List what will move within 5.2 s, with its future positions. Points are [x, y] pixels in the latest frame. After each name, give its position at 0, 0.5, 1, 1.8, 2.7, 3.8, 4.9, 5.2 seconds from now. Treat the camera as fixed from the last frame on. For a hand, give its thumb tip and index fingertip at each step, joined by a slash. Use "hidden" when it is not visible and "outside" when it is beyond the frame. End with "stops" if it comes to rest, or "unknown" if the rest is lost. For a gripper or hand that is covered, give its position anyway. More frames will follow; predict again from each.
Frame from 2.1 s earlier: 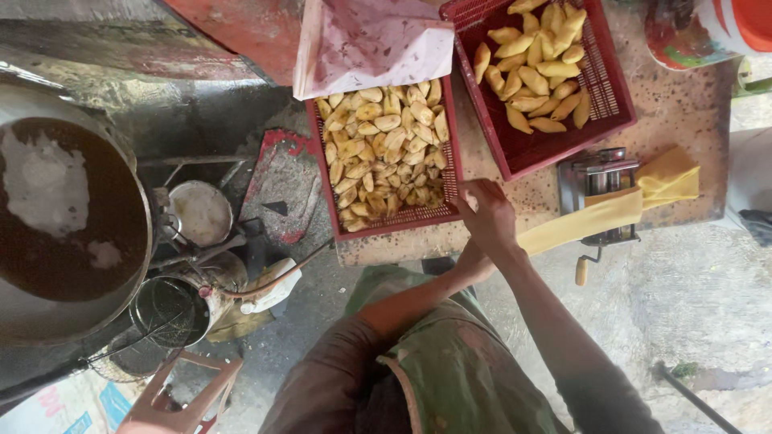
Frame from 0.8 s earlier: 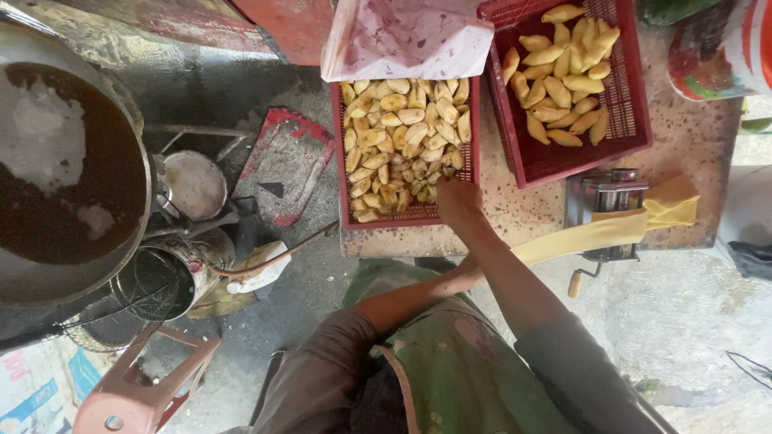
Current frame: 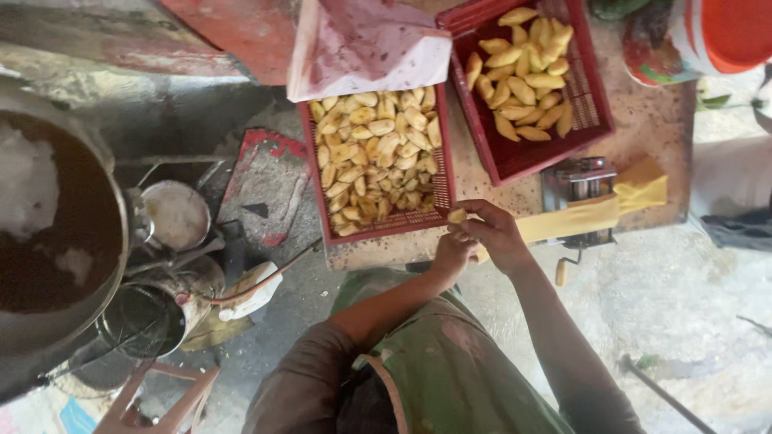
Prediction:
long yellow dough strip: [561, 222] [561, 227] [561, 226] [555, 226] [560, 226] [555, 229] [538, 230] [547, 231]
small banana slice: [456, 216] [492, 252] hidden hidden hidden hidden hidden hidden
left hand: [477, 239]/[480, 241] [477, 241]/[486, 246] [476, 240]/[481, 240] [484, 243]/[486, 242] [486, 244]/[483, 249] [481, 251]/[486, 249] [471, 249]/[476, 235] [490, 249]/[480, 251]
right hand: [465, 222]/[458, 207] [489, 256]/[501, 240] [455, 219]/[454, 205] [424, 193]/[421, 184] [413, 212]/[413, 202] [495, 266]/[509, 247] [483, 261]/[468, 252] [499, 265]/[489, 257]

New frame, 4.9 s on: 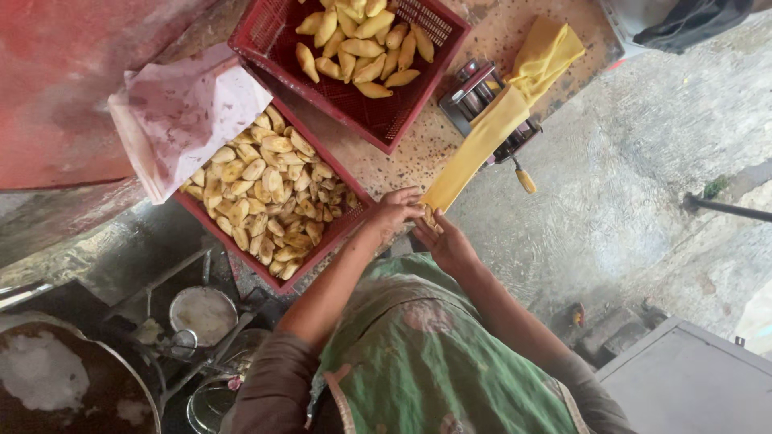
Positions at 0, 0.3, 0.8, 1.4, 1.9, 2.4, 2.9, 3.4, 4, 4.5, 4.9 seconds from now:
long yellow dough strip: [473, 151] [478, 149] [482, 144] [488, 133] [556, 69] [459, 163] [431, 164] [419, 165] [439, 156] stops
dough-wrapped banana piece: hidden [434, 209] [435, 202] [436, 188] [373, 86] hidden hidden hidden hidden hidden hidden
left hand: [424, 206]/[423, 189] [437, 198]/[433, 203] [445, 173]/[445, 208] [444, 153]/[445, 172] [354, 112]/[385, 103] [409, 245]/[409, 229] [359, 247]/[363, 246] [370, 242]/[379, 233] [359, 243]/[377, 239] [370, 242]/[380, 236] [373, 241]/[382, 235]
right hand: [439, 211]/[423, 210] [450, 209]/[440, 204] [449, 195]/[440, 197] [456, 162]/[446, 170] [673, 18]/[627, 37] [365, 222]/[356, 214] [329, 206]/[315, 199] [369, 254]/[364, 238] [372, 193]/[372, 191] [375, 194]/[369, 194] [378, 194]/[375, 193]

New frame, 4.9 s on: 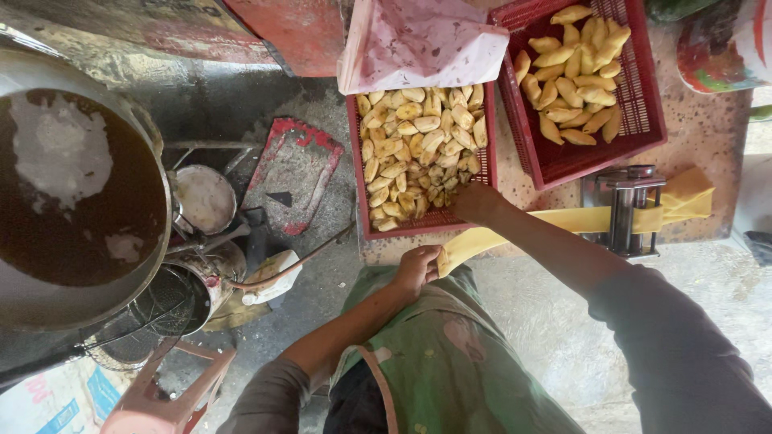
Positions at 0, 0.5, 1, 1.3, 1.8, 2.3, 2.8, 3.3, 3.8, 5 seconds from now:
long yellow dough strip: [549, 221] [553, 220] [545, 224] [531, 236] [512, 238] [518, 251] [523, 257] [522, 251] [541, 253] [542, 232]
ridged dough-wrapped banana piece: hidden hidden hidden hidden hidden [417, 311] [419, 313] [416, 298] [432, 295] [524, 46]
left hand: [436, 248]/[444, 248] [437, 252]/[445, 248] [439, 258]/[436, 261] [430, 273]/[433, 272] [418, 284]/[418, 268] [427, 304]/[420, 313] [433, 302]/[431, 317] [434, 286]/[419, 296] [453, 274]/[436, 295] [465, 252]/[463, 238]
right hand: [469, 213]/[464, 210] [468, 211]/[459, 198] [451, 280]/[461, 271] [457, 291]/[468, 283] [435, 299]/[424, 289] [438, 319]/[430, 313] [436, 319]/[425, 317] [437, 293]/[419, 286] [466, 298]/[453, 299] [436, 205]/[448, 197]

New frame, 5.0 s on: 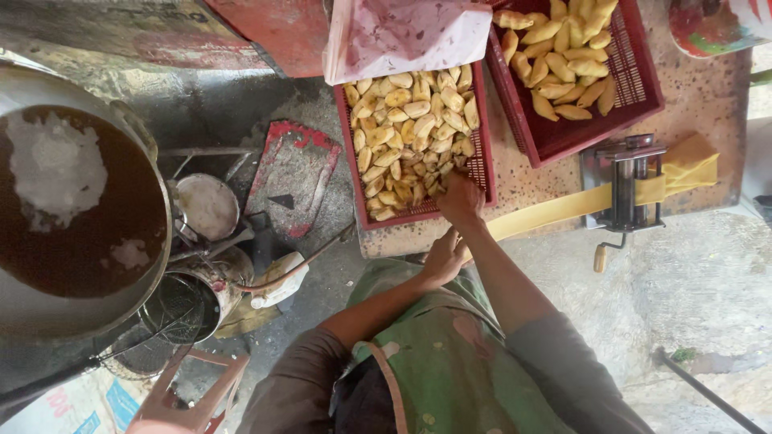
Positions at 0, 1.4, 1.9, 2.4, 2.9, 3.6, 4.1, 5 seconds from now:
long yellow dough strip: [545, 212] [554, 208] [545, 212] [544, 214] [546, 212] [532, 220] [537, 226] [549, 219]
dough-wrapped banana piece: hidden hidden hidden hidden hidden hidden [476, 265] [487, 250]
left hand: [468, 238]/[466, 225] [466, 236]/[471, 233] [463, 237]/[467, 236] [460, 238]/[463, 237] [455, 239]/[463, 236] [451, 242]/[450, 241] [470, 257]/[462, 261] [496, 235]/[481, 242]
right hand: [435, 193]/[446, 184] [465, 244]/[478, 225] [420, 197]/[432, 186] [424, 199]/[432, 186] [472, 250]/[478, 244] [450, 255]/[444, 250] [473, 268]/[464, 262] [498, 235]/[483, 230]

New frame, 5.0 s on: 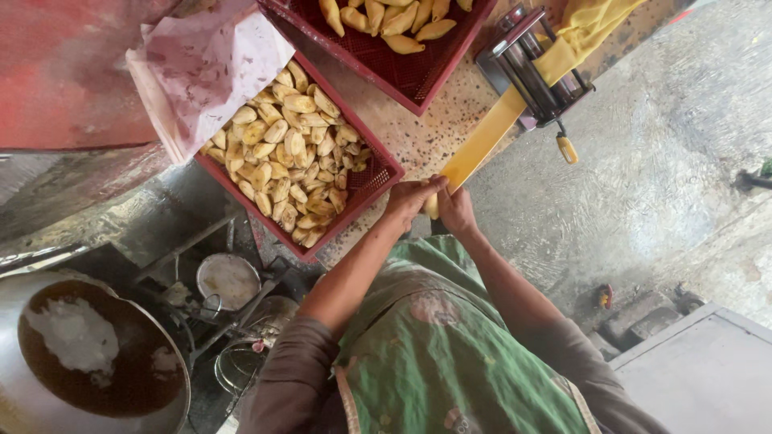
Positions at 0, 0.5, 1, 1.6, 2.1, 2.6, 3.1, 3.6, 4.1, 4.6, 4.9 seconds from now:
long yellow dough strip: [485, 136] [507, 131] [515, 105] [504, 113] [511, 101] [495, 117] [502, 117] stops
dough-wrapped banana piece: [432, 204] [424, 81] outside stops
left hand: [443, 180]/[436, 193] [428, 143]/[432, 168] [505, 147]/[498, 138] [485, 138]/[475, 136] [462, 142]/[474, 147] [466, 152]/[475, 149] [476, 148]/[476, 155] [480, 145]/[479, 147] stops
right hand: [442, 181]/[430, 183] [478, 179]/[470, 191] [406, 164]/[405, 160] [370, 154]/[359, 137] [438, 139]/[431, 125] [470, 167]/[470, 151] [375, 168]/[360, 148] [381, 164]/[382, 151] [380, 159]/[376, 150] [380, 163]/[378, 160] [369, 165]/[364, 158]

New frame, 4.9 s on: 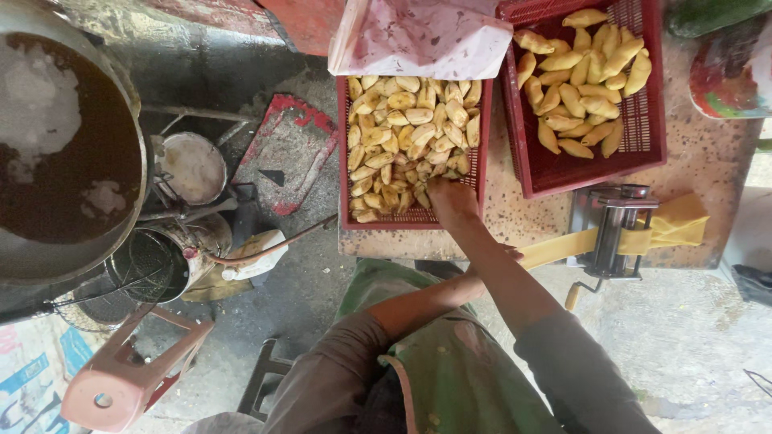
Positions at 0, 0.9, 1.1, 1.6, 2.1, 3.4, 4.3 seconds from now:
long yellow dough strip: [558, 247] [564, 245] [562, 246] [564, 244] [543, 248] [547, 247] [595, 241]
dough-wrapped banana piece: hidden hidden hidden hidden hidden [514, 252] [541, 250]
small banana slice: hidden hidden hidden [502, 222] [502, 263] hidden hidden
left hand: [524, 253]/[523, 250] [511, 249]/[513, 257] [508, 250]/[509, 256] [498, 248]/[503, 247] [490, 252]/[494, 253] [533, 247]/[501, 262] [554, 236]/[547, 242]
right hand: [436, 196]/[435, 188] [445, 198]/[433, 188] [441, 203]/[433, 195] [499, 230]/[503, 217] [507, 270]/[520, 264] [534, 248]/[520, 251] [516, 276]/[487, 270]

